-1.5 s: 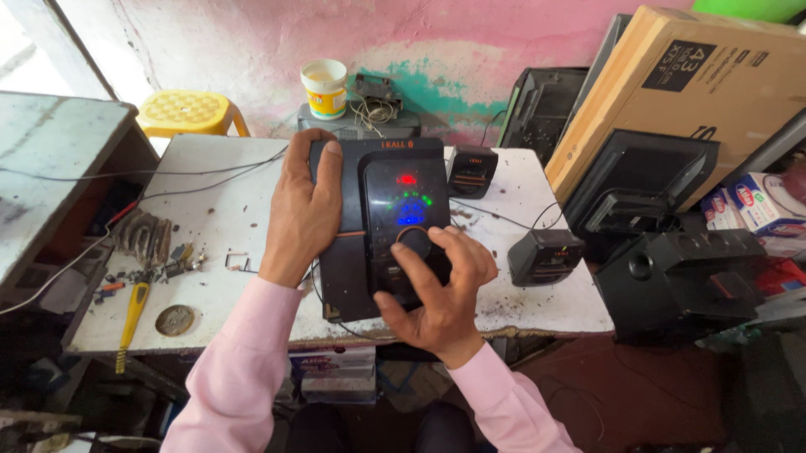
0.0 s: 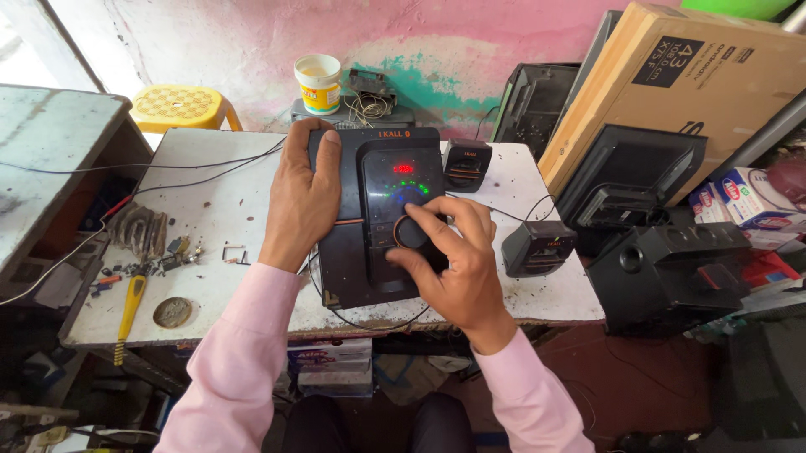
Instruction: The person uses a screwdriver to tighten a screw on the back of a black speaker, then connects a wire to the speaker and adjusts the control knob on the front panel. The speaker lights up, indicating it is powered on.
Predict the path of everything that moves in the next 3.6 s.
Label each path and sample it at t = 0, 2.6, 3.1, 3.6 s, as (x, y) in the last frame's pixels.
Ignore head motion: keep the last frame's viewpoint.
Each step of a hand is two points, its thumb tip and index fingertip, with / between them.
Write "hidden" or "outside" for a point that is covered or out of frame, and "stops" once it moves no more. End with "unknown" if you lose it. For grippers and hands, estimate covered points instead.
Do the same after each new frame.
left hand: (331, 134)/(327, 129) outside outside outside

